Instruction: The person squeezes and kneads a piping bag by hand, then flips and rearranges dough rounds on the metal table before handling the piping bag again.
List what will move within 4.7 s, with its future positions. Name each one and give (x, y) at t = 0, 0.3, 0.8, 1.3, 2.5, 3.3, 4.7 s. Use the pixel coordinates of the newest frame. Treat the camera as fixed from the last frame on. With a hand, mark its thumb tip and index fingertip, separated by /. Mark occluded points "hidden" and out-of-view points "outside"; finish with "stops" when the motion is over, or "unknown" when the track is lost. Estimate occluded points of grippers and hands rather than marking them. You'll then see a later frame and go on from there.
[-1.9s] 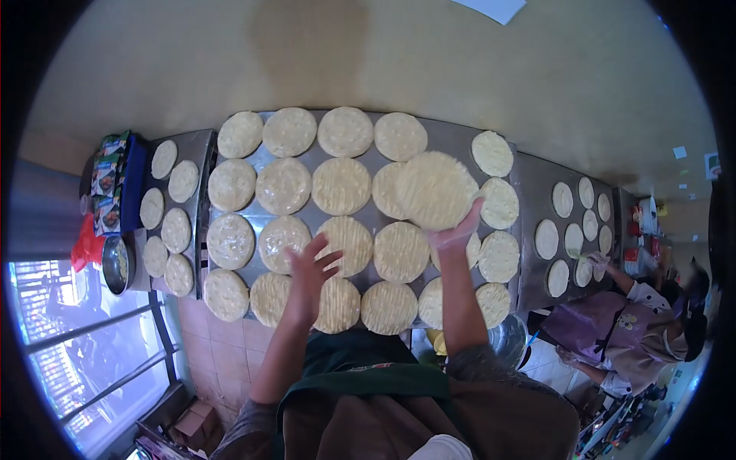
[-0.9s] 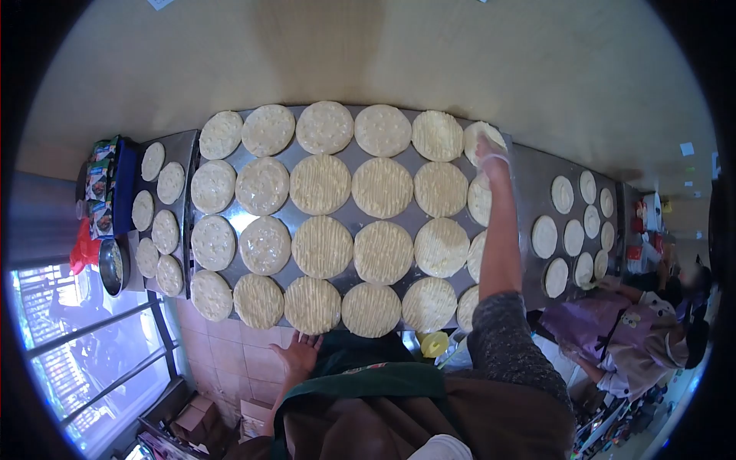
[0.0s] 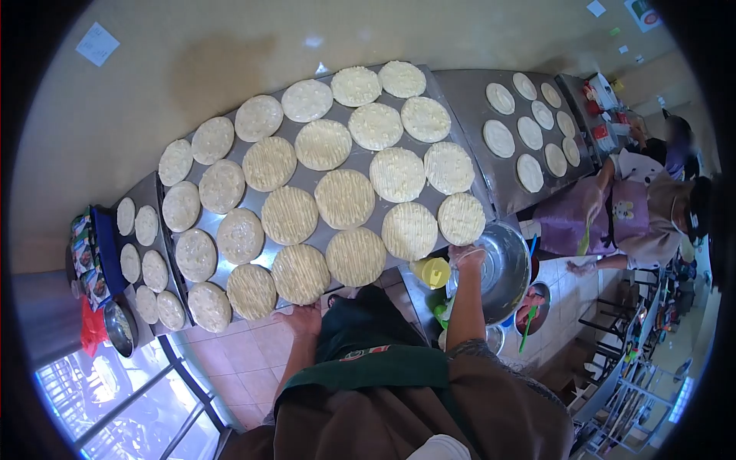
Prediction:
ridged dough round: (251, 291) (251, 291) (251, 291) (251, 291) (252, 307) (194, 351) (308, 145)
glossy dough round: (307, 100) (307, 100) (307, 100) (307, 100) (300, 97) (253, 294) (236, 282)
left hand: (269, 316)/(296, 288) (268, 316)/(298, 286) (270, 322)/(300, 291) (237, 347)/(260, 319) (225, 341)/(232, 304) (174, 392)/(173, 357) (175, 247)/(216, 227)
right hand: (482, 245)/(466, 232) (487, 236)/(472, 225) (490, 231)/(473, 224) (519, 224)/(505, 229) (318, 78)/(302, 81) (276, 271)/(252, 274) (345, 115)/(302, 121)

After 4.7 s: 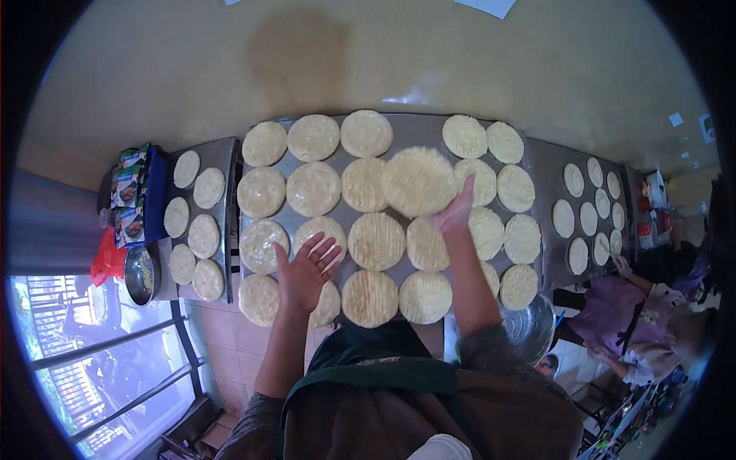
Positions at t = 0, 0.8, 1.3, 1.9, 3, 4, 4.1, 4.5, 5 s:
ridged dough round: (419, 182) (418, 134) stops
glossy dough round: (366, 133) (366, 133) (367, 133) (363, 128) (265, 246) (253, 275) (255, 274) (260, 272) (269, 266)
ridged dough round: (365, 184) (365, 184) (365, 184) (365, 184) (368, 182) (366, 133) stops
left hand: (274, 242)/(323, 236) (287, 199)/(327, 194) (345, 119)/(329, 147) (316, 116)/(351, 122) (212, 270)/(249, 237) (202, 304)/(233, 269) (203, 306)/(236, 270) (206, 301)/(244, 266) unknown
right hand: (475, 176)/(432, 163) (452, 100)/(451, 114) (380, 96)/(389, 112) (378, 82)/(389, 92) (405, 175)/(395, 185) (404, 138)/(385, 133) (400, 133)/(384, 130) (385, 199)/(389, 213) (373, 204)/(371, 216)

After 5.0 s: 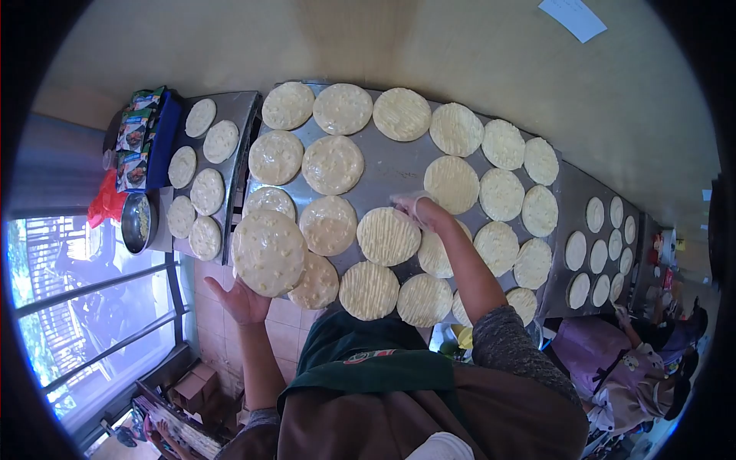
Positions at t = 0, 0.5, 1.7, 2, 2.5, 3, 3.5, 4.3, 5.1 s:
glossy dough round: (272, 246) (282, 242) (374, 200) (396, 180) stops
ridged dough round: (388, 236) (393, 240) (441, 218) (474, 237) (478, 247) (453, 253) (423, 259) (380, 118) (338, 106)
glossy dough round: (342, 109) (342, 109) (342, 109) (342, 109) (342, 109) (345, 106) (345, 99) (282, 106) (221, 184)
right hand: (395, 197)/(389, 208) (424, 185)/(387, 216) (505, 177)/(453, 184) (540, 226)/(494, 214) (537, 253)/(500, 228) unknown

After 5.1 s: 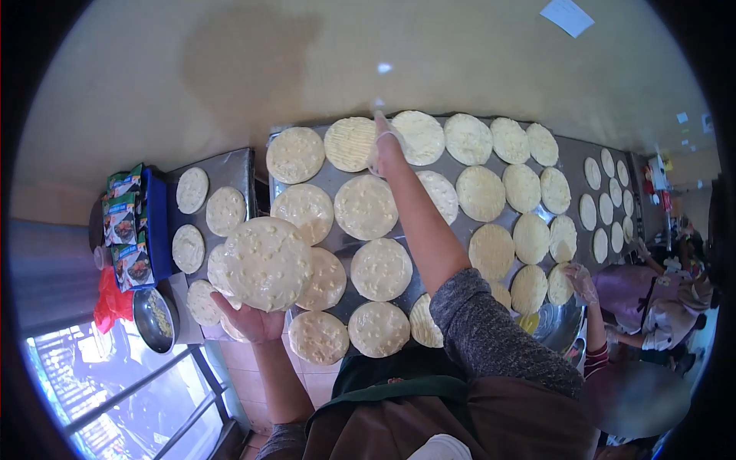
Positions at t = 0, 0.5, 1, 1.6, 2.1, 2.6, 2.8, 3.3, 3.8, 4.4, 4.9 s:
glossy dough round: (267, 263) (405, 264) (447, 270) (428, 269) (445, 265) (446, 265) (447, 267) (452, 266) (454, 262) (450, 261) (443, 265)
ridged dough round: (427, 321) (427, 321) (427, 321) (427, 321) (427, 321) (427, 321) (427, 321) (427, 321) (436, 307) (440, 321) (440, 332)
left hand: (213, 298)/(247, 258) (343, 263)/(394, 250) (404, 263)/(441, 263) (396, 256)/(428, 260) (400, 253)/(424, 266) (401, 256)/(416, 265) (407, 263)/(419, 269) (411, 263)/(424, 266) (410, 257)/(422, 260) (401, 253)/(418, 259) (408, 256)/(419, 259)
right hand: (379, 116)/(372, 125) (516, 206)/(481, 199) (575, 270)/(548, 256) (516, 187)/(451, 181) (478, 337)/(463, 337) (461, 353)/(438, 361) (459, 363)/(427, 375) (474, 340)/(453, 336) (467, 325)/(454, 326) (481, 335)/(459, 321) (484, 347)/(456, 333)

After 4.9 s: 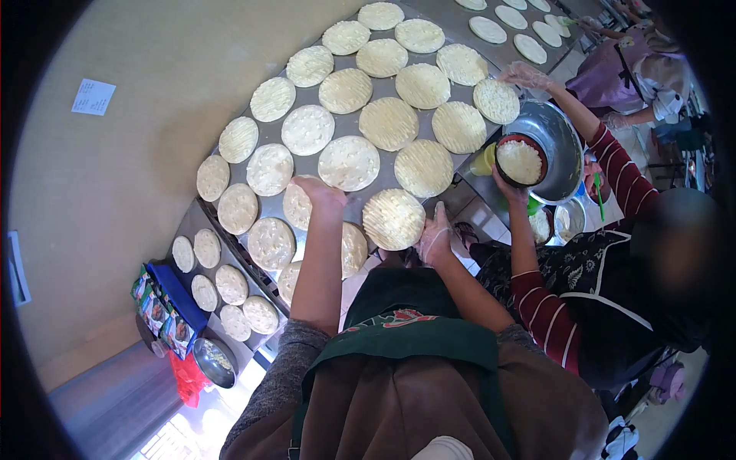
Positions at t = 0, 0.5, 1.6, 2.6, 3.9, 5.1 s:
ridged dough round: (393, 219) (391, 220) (385, 216) (270, 195) (204, 171) (210, 176)
glossy dough round: (213, 177) (213, 177) (213, 177) (212, 177) (192, 253) (327, 227)
left hand: (293, 177)/(323, 174) (316, 191)/(337, 194) (239, 219)/(261, 205) (178, 209)/(204, 201) (170, 286)/(181, 259) (247, 221)/(300, 219)
right hand: (442, 205)/(409, 211) (438, 210)/(410, 215) (415, 210)/(399, 201) (306, 185)/(282, 178) (222, 143)/(209, 153) (355, 197)/(327, 202)

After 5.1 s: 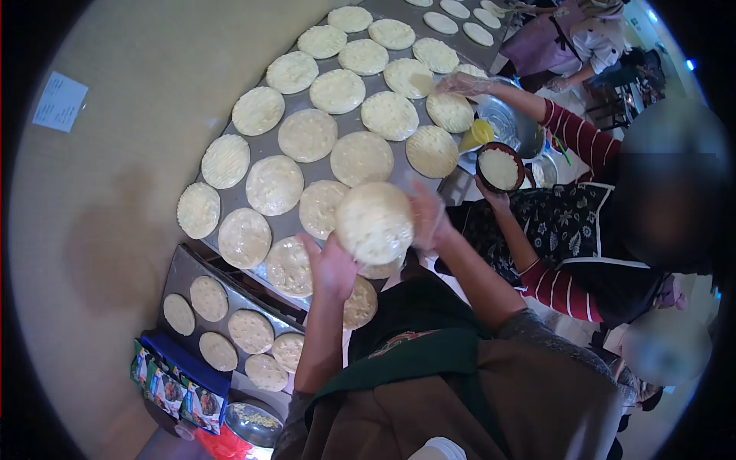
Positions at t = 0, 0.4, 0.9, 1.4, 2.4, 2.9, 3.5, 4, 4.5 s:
glossy dough round: (375, 223) (412, 205) (404, 198) stops
clear plastic piping bag: hidden hidden hidden hidden hidden hidden hidden (486, 246) (528, 237)
left hand: (297, 235)/(351, 220) (364, 182)/(375, 192) (336, 244)/(366, 234) (353, 260)/(370, 244) (362, 244)/(362, 234) (367, 237)/(367, 226) (375, 255)/(374, 243) (500, 270)/(495, 244) (517, 277)/(515, 265)
right hand: (415, 180)/(380, 194) (458, 185)/(429, 189) (448, 191)/(441, 190) (471, 242)/(467, 245) (518, 164)/(508, 161) (529, 165)/(518, 161) (492, 189)/(486, 189) (484, 278)/(476, 266) (426, 251)/(418, 234)

